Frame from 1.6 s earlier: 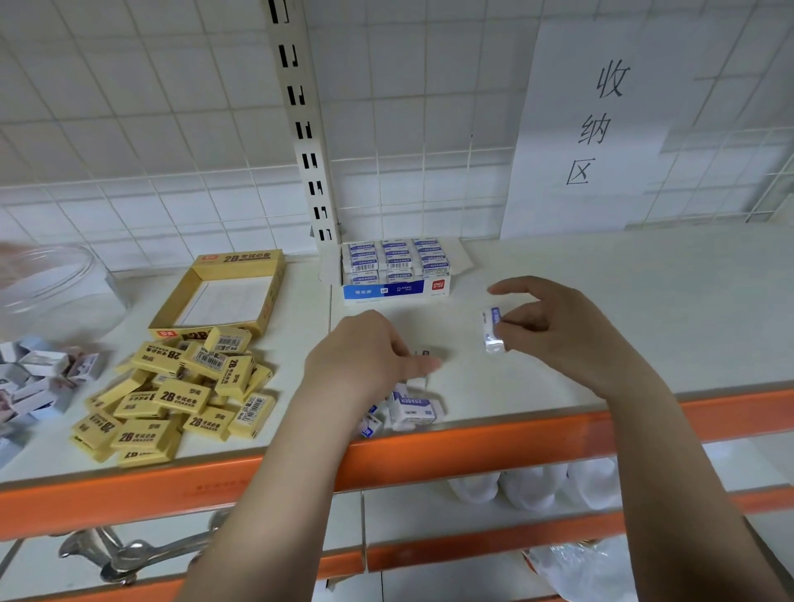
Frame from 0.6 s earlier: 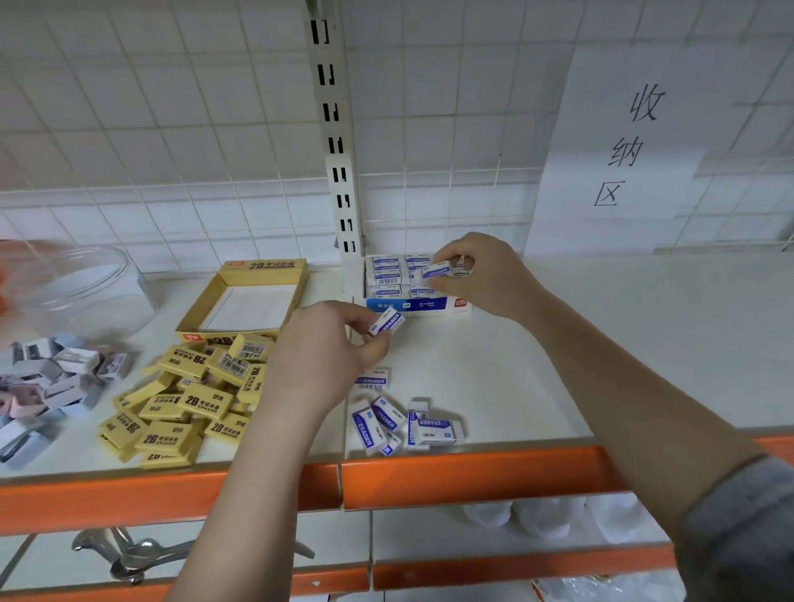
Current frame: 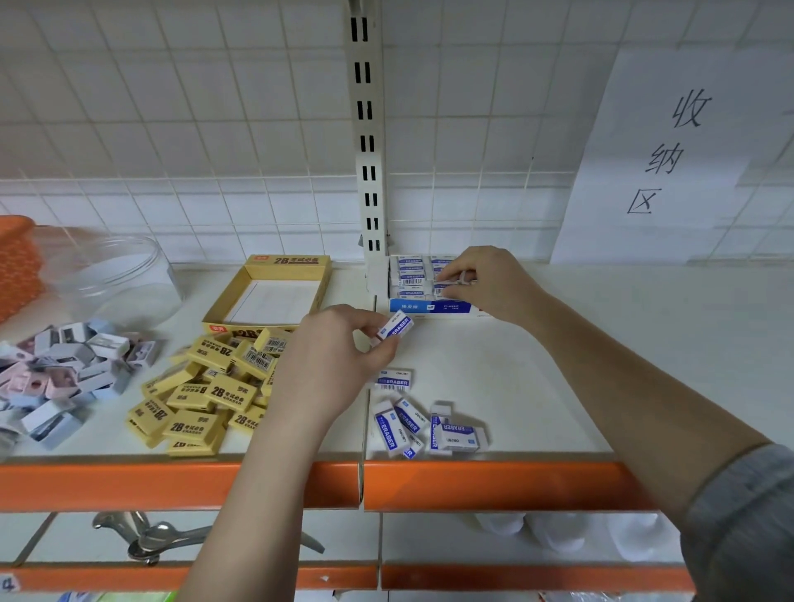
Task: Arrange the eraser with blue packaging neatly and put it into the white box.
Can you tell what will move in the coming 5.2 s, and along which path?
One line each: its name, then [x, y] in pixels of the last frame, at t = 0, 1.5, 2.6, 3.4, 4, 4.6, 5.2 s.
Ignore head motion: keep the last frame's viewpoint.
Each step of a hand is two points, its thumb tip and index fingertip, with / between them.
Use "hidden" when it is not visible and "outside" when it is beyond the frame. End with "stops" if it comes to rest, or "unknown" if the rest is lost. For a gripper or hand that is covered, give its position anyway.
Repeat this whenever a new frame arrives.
blue and white eraser: [396, 326] [405, 280] hidden hidden hidden hidden hidden
blue and white eraser: [458, 437] [458, 437] [493, 331] [479, 283] [483, 287] hidden hidden
blue and white eraser: [393, 379] [393, 379] [395, 379] [397, 336] [404, 317] [432, 286] [449, 291]
left hand: [396, 329]/[392, 310] [400, 270]/[403, 275] [389, 381]/[397, 359] [396, 340]/[402, 321] [398, 321]/[405, 299] [426, 288]/[427, 266] [440, 296]/[443, 290]
right hand: [440, 289]/[437, 271] [456, 392]/[453, 382] [496, 315]/[486, 308] [470, 291]/[468, 275] [485, 287]/[475, 280] [497, 290]/[488, 292] [498, 298]/[487, 285]

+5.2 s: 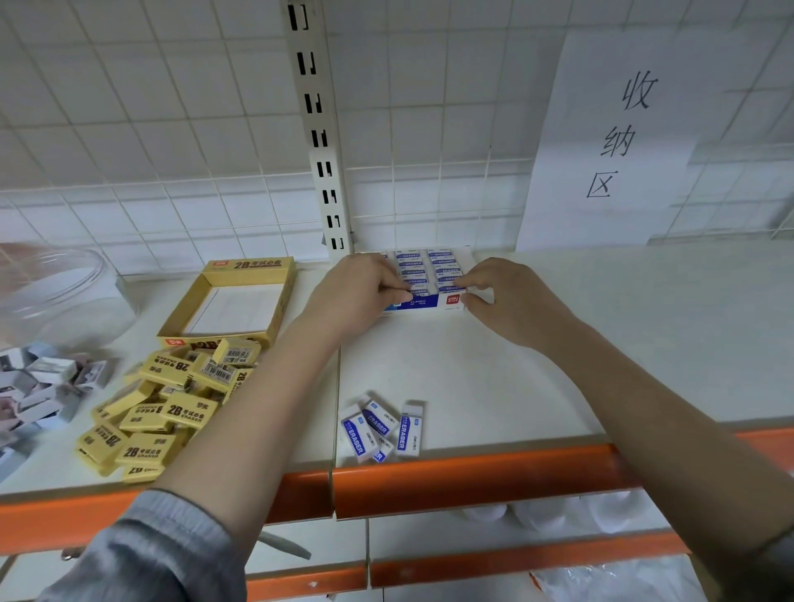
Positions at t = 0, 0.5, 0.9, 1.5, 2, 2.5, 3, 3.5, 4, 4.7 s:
blue and white eraser: [409, 429] [409, 429] [425, 409] [461, 324] [374, 275] [376, 282] [377, 284] [373, 288] [367, 289] [374, 290]
blue and white eraser: [359, 434] [359, 434] [359, 434] [361, 403] [329, 364] [320, 371] [330, 370] [333, 363] [385, 376] [385, 376]
left hand: [406, 292]/[410, 285] [350, 316]/[359, 313] [335, 368]/[350, 362] [366, 417]/[376, 387] [336, 375]/[341, 351] [327, 383]/[329, 362] [334, 381]/[336, 357] [336, 373]/[338, 350] [351, 310]/[349, 316] [337, 277]/[333, 280]
right hand: [464, 290]/[454, 278] [420, 418]/[396, 393] [426, 425]/[422, 401] [452, 331]/[443, 319] [369, 266]/[373, 261] [377, 277]/[375, 280] [377, 277]/[381, 283] [348, 281]/[357, 272] [345, 281]/[347, 274] [358, 287]/[358, 282]

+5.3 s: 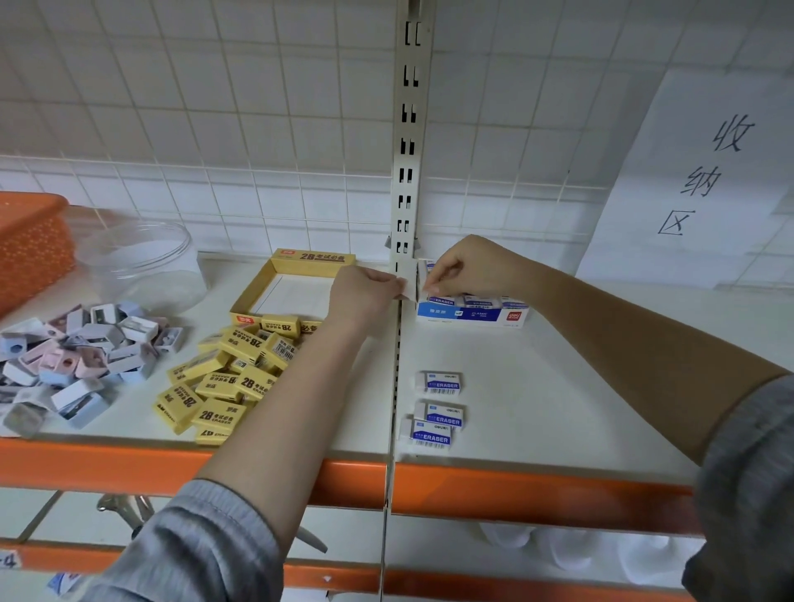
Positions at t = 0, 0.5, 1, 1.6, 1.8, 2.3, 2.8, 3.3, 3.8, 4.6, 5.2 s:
blue and white eraser: [440, 381] [440, 381] [440, 381] [440, 381] [440, 383] [490, 343] [524, 317] [449, 253] [435, 262] stops
blue and white eraser: [443, 415] [443, 415] [443, 415] [443, 415] [443, 415] [443, 415] [447, 405] [416, 321] [400, 294] [472, 248] [473, 267]
left hand: [404, 274]/[405, 281] [429, 286]/[422, 295] [424, 295]/[422, 297] [421, 291]/[418, 293] [404, 311]/[394, 296] [437, 408]/[441, 401] [446, 409]/[450, 393] [406, 323]/[420, 301] [392, 293]/[400, 271] [465, 251]/[464, 239] [466, 255]/[464, 252]
right hand: [431, 289]/[426, 285] [442, 290]/[443, 277] [438, 296]/[443, 291] [462, 343]/[455, 337] [449, 384]/[440, 362] [493, 349]/[497, 350] [528, 323]/[531, 311] [454, 252]/[455, 245] [438, 258]/[438, 254] [541, 338]/[543, 355] [537, 392]/[536, 397]

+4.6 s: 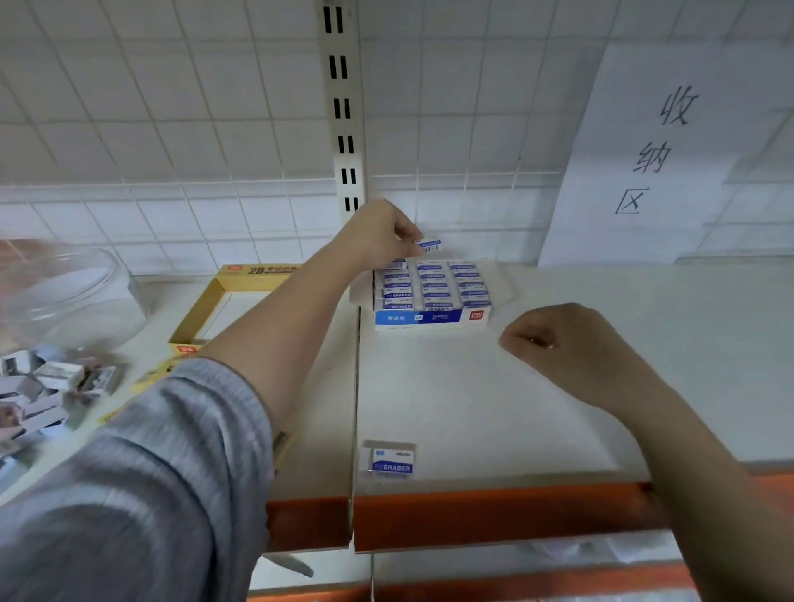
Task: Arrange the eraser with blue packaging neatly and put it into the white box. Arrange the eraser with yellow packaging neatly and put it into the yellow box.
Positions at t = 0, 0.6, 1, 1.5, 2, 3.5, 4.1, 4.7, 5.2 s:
blue and white eraser: [428, 246] [430, 266] [428, 264] [428, 264] [428, 264] [428, 264] [428, 264] hidden hidden
blue and white eraser: [392, 462] [392, 462] [392, 462] [404, 439] [461, 246] [448, 266] [448, 266] hidden hidden
yellow 2B eraser: hidden hidden hidden hidden hidden hidden [213, 382] [208, 301] [216, 271]
yellow 2B eraser: [178, 379] [178, 379] [178, 379] [178, 379] [178, 379] [178, 379] [178, 379] [175, 384] [141, 354]
left hand: [420, 250]/[419, 237] [422, 254]/[421, 250] [361, 268]/[372, 271] [326, 363]/[335, 355] [330, 374]/[340, 366] [144, 332]/[168, 333] [97, 349]/[123, 352] [181, 391]/[204, 357] [156, 365]/[165, 335]
right hand: [503, 337]/[507, 355] [505, 393]/[504, 399] [421, 410]/[418, 412] [405, 451]/[406, 449] [466, 255]/[465, 249] [335, 324]/[335, 316] [216, 404]/[237, 371] [239, 304]/[229, 288] [236, 265]/[237, 264]

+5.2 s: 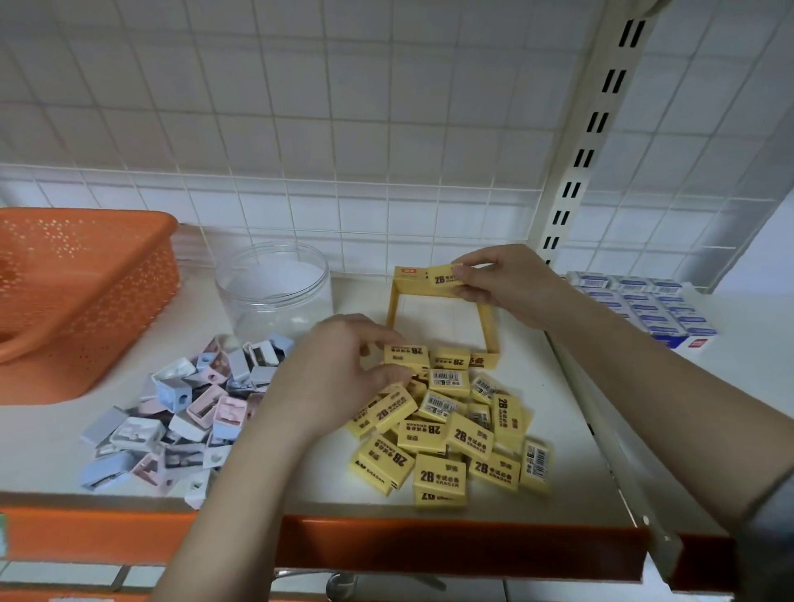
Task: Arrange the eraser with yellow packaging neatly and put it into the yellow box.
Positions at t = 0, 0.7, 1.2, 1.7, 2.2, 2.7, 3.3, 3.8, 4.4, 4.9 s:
yellow 2B eraser: [444, 276] [408, 292] stops
yellow 2B eraser: [406, 356] [365, 328] [393, 289] [447, 285] [449, 277] [419, 279] [410, 286] stops
yellow 2B eraser: hidden [390, 378] [390, 378] [390, 378] [392, 377] [392, 376] [369, 339] [383, 289] [453, 292] [437, 293]
left hand: [415, 369]/[413, 337] [368, 330]/[362, 306] [393, 289]/[386, 262] [416, 280]/[416, 243] [384, 391]/[407, 363] [390, 388]/[403, 362] [370, 351]/[377, 322] [392, 293]/[397, 262] [452, 279]/[451, 281] [433, 289]/[440, 275]
right hand: [453, 271]/[450, 270] [413, 301]/[420, 296] [449, 286]/[444, 287] [449, 281]/[440, 268] [447, 278]/[438, 266] [421, 283]/[419, 271] [408, 287]/[408, 272] [467, 266]/[454, 258] [509, 355]/[500, 358] [514, 374]/[503, 375]

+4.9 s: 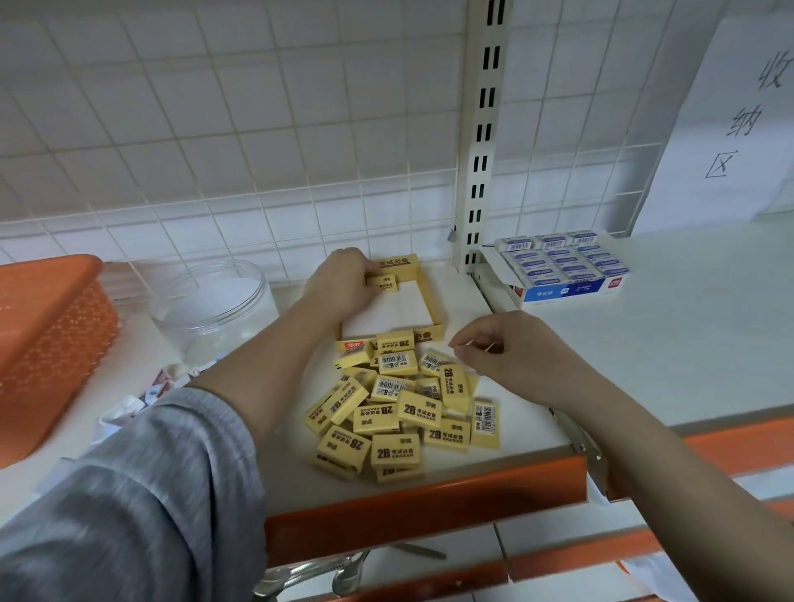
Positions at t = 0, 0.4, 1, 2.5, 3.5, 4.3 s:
yellow 2B eraser: [454, 384] [454, 384] [455, 379] [392, 266] [384, 268] [415, 258]
yellow 2B eraser: [395, 341] [395, 341] [395, 341] [334, 330] [319, 311] hidden
left hand: [375, 280]/[381, 265] [383, 282]/[386, 266] [372, 290]/[384, 285] [329, 329]/[333, 313] [309, 310]/[309, 294] [363, 280]/[368, 273]
right hand: [453, 344]/[443, 347] [452, 354]/[447, 356] [434, 395]/[443, 361] [389, 258]/[388, 259] [374, 264]/[376, 269] [415, 253]/[411, 252]

